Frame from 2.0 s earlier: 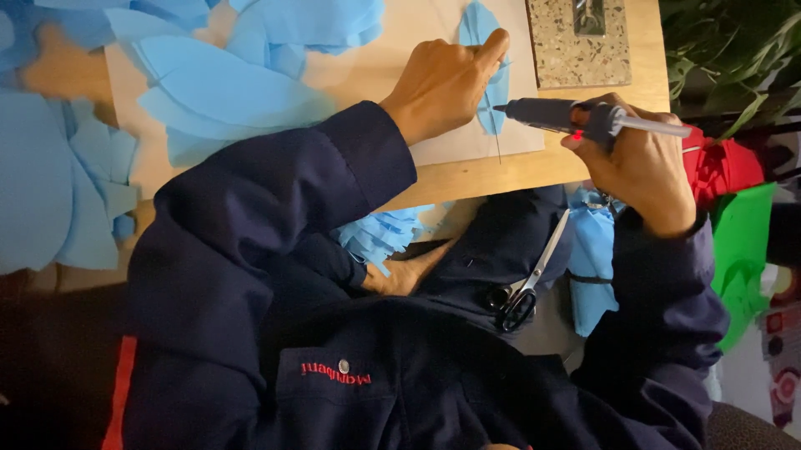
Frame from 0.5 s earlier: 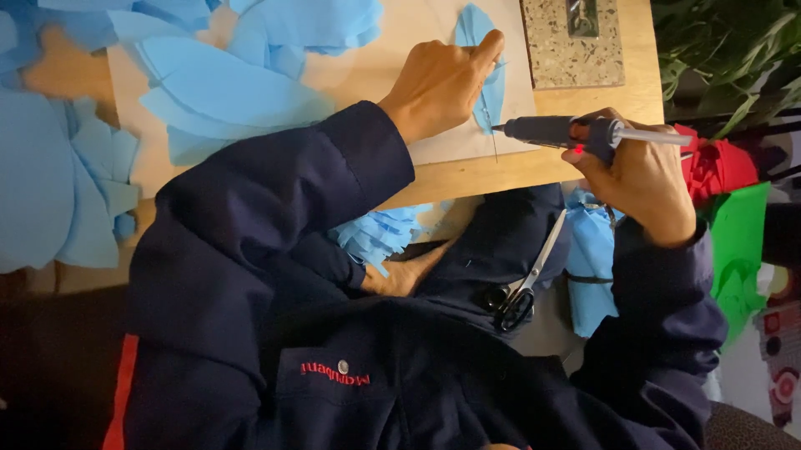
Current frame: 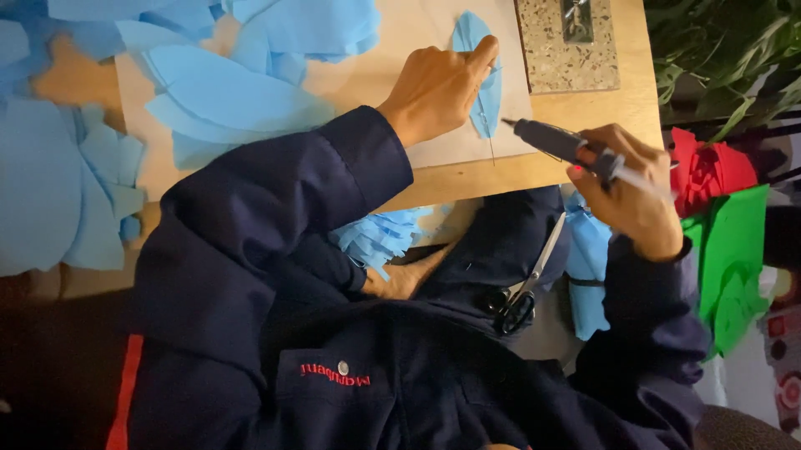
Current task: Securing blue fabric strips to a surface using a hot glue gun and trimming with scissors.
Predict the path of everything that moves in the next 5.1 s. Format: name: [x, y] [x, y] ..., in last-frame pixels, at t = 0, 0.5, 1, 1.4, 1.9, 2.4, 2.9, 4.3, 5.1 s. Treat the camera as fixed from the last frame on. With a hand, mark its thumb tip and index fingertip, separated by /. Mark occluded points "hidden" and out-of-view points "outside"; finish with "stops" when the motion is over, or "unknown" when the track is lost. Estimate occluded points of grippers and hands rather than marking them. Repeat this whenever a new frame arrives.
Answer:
dark blue hot glue gun: [569, 148] [623, 68] [588, 50] [590, 60] stops
left hand: [475, 72]/[486, 56] [484, 72]/[482, 67] [482, 75]/[485, 65] [476, 85]/[490, 68] [457, 99]/[478, 97] [447, 112]/[468, 113] [442, 120]/[470, 114] [449, 121]/[476, 121] [464, 118]/[477, 83]
right hand: [571, 161]/[581, 146] [629, 86]/[654, 53] [602, 87]/[622, 37] [500, 87]/[506, 63] [504, 105]/[492, 122] [499, 119]/[499, 121] [508, 125]/[492, 127] [525, 141]/[487, 131] [525, 148]/[486, 122]

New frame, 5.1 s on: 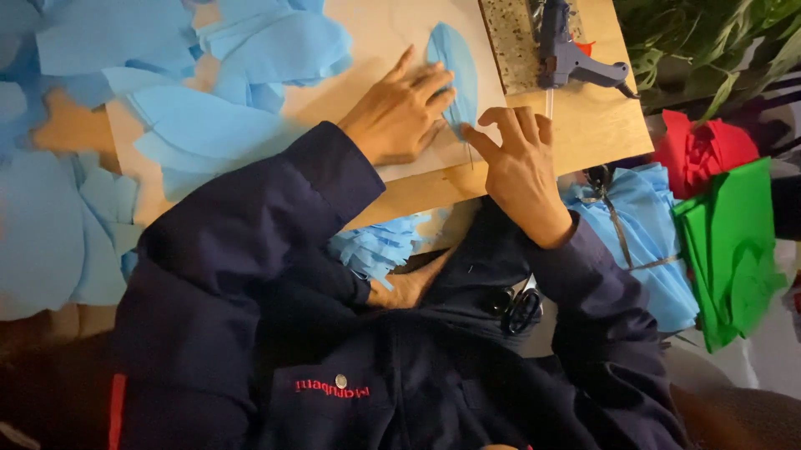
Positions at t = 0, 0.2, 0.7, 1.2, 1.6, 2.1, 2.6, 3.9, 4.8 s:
blue fabric petal with wire stem: [457, 80] [459, 79] [459, 80] [458, 87] [457, 85] [454, 78] [452, 78] [462, 93] [473, 147]
left hand: [444, 125]/[453, 89] [441, 114]/[449, 85] [439, 98]/[445, 75] [435, 76]/[458, 37] [432, 96]/[452, 76] [434, 106]/[449, 86] [434, 110]/[445, 91] [444, 86]/[437, 70] [471, 109]/[457, 116]
right hand: [504, 148]/[462, 128] [504, 146]/[464, 127] [508, 146]/[466, 131] [518, 147]/[488, 116] [504, 134]/[476, 108] [471, 129]/[459, 111] [459, 131]/[460, 107] [522, 118]/[516, 126] [483, 190]/[488, 200]

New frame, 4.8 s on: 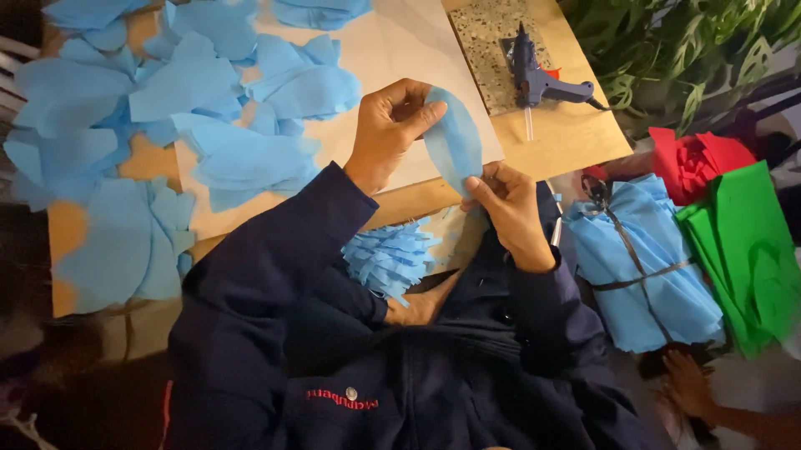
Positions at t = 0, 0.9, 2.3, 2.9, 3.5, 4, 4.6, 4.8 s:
blue fabric petal with wire stem: [453, 140] [430, 139] [400, 219] [501, 114] [416, 1] outside [408, 4] [408, 4]
left hand: [445, 107]/[435, 113] [443, 126]/[433, 128] [405, 218]/[394, 220] [381, 268]/[389, 258] [388, 275]/[393, 275] [387, 269]/[392, 271] stops
right hand: [467, 178]/[474, 188] [476, 188]/[485, 155] [425, 256]/[429, 253] [514, 166]/[520, 176] [449, 25]/[432, 29] [386, 24]/[384, 14] [268, 152]/[258, 125] [267, 152]/[257, 129]

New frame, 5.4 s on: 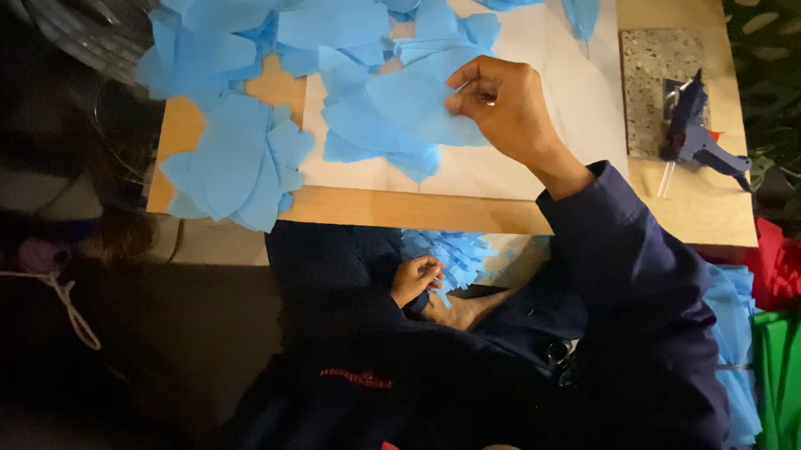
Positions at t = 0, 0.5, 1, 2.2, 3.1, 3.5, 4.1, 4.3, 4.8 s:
blue fabric petal: [425, 103] [535, 136] [532, 153] [550, 158] stops
thin metal wire: hidden hidden hidden hidden hidden hidden [533, 299] [532, 292] [561, 276]
left hand: [439, 265]/[441, 270] [477, 303]/[482, 296] [520, 216]/[529, 168] [544, 211]/[540, 168] [539, 210]/[539, 168] [540, 207]/[538, 167] [516, 285]/[519, 272] [538, 278]/[538, 271] [568, 273]/[567, 263]
right hand: [451, 99]/[452, 91] [559, 120]/[562, 126] [550, 197]/[551, 184] [524, 210]/[521, 213] [538, 217]/[536, 220] [542, 230]/[541, 234] [544, 325]/[539, 323] [543, 326]/[537, 324] [565, 305]/[559, 303]

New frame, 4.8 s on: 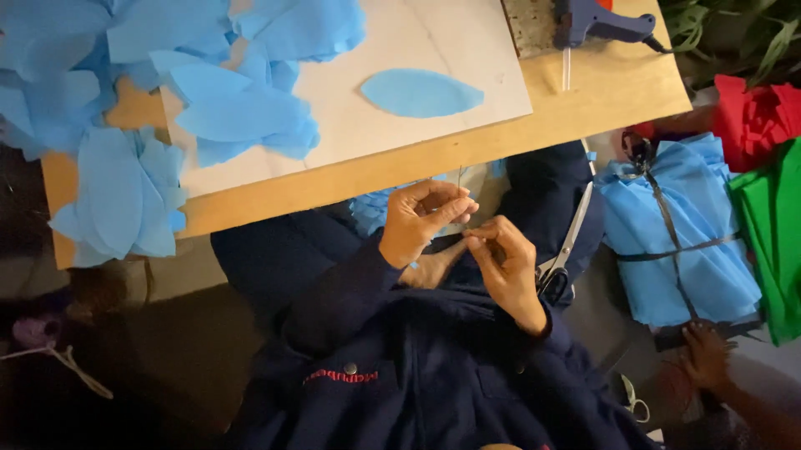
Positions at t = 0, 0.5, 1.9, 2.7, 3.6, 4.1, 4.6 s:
thin metal wire: [462, 206] [458, 188] [454, 181] [452, 186] [457, 185] [445, 185] [438, 174]
left hand: [467, 202]/[466, 191] [465, 188]/[461, 178] [455, 179]/[451, 172] [455, 179]/[455, 178] [461, 184]/[458, 175] [446, 169]/[445, 165] [434, 157]/[434, 154]
right hand: [472, 235]/[467, 234] [477, 225]/[469, 216] [480, 214]/[472, 204] [463, 210]/[463, 210] [463, 204]/[467, 206] [456, 203]/[458, 212] [457, 205]/[455, 203]

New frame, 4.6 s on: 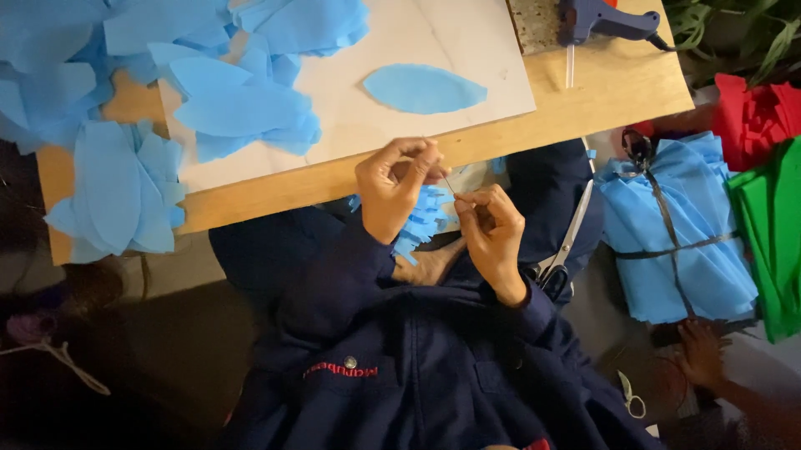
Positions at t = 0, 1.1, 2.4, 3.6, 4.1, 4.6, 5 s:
blue fabric petal: [424, 89] [424, 89] [424, 89] [426, 89] [450, 51] stops
thin metal wire: [441, 169] [427, 158] [424, 146] [543, 120] [475, 67] [445, 48] [444, 48]
left hand: [436, 151]/[437, 147] [420, 145]/[424, 147] [428, 140]/[430, 147] [454, 164]/[437, 91] [442, 102]/[436, 61] [447, 96]/[436, 42] [445, 99]/[436, 41]
right hand: [459, 200]/[457, 198] [477, 198]/[472, 190] [478, 200]/[462, 189] [559, 165]/[558, 153] [514, 111]/[503, 94] [494, 106]/[479, 91] [496, 105]/[479, 87]

